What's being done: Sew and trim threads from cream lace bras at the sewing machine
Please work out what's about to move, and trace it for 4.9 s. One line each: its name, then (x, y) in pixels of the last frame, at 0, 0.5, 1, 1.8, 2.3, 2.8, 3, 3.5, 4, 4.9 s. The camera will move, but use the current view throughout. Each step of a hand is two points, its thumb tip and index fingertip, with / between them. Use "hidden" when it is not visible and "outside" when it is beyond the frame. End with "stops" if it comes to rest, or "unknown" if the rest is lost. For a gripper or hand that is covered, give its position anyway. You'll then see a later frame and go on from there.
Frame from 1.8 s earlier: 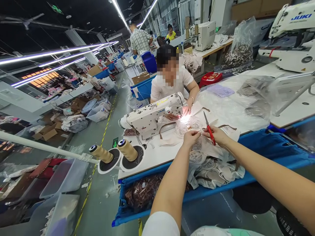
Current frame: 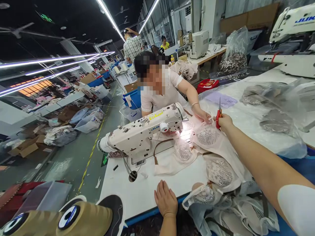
red-handled scissors: (219, 115) (237, 120) (209, 127) (208, 129) stops
cream lace bra: (214, 140) (201, 100) hidden hidden hidden hidden hidden hidden hidden hidden
left hand: (167, 190)/(165, 181) (167, 191)/(165, 182) (164, 181)/(160, 176) (164, 181)/(160, 176) (162, 181)/(159, 176) stops
right hand: (213, 114)/(214, 118) (229, 113)/(230, 116) (208, 128)/(211, 127) (241, 150)/(251, 149) stops

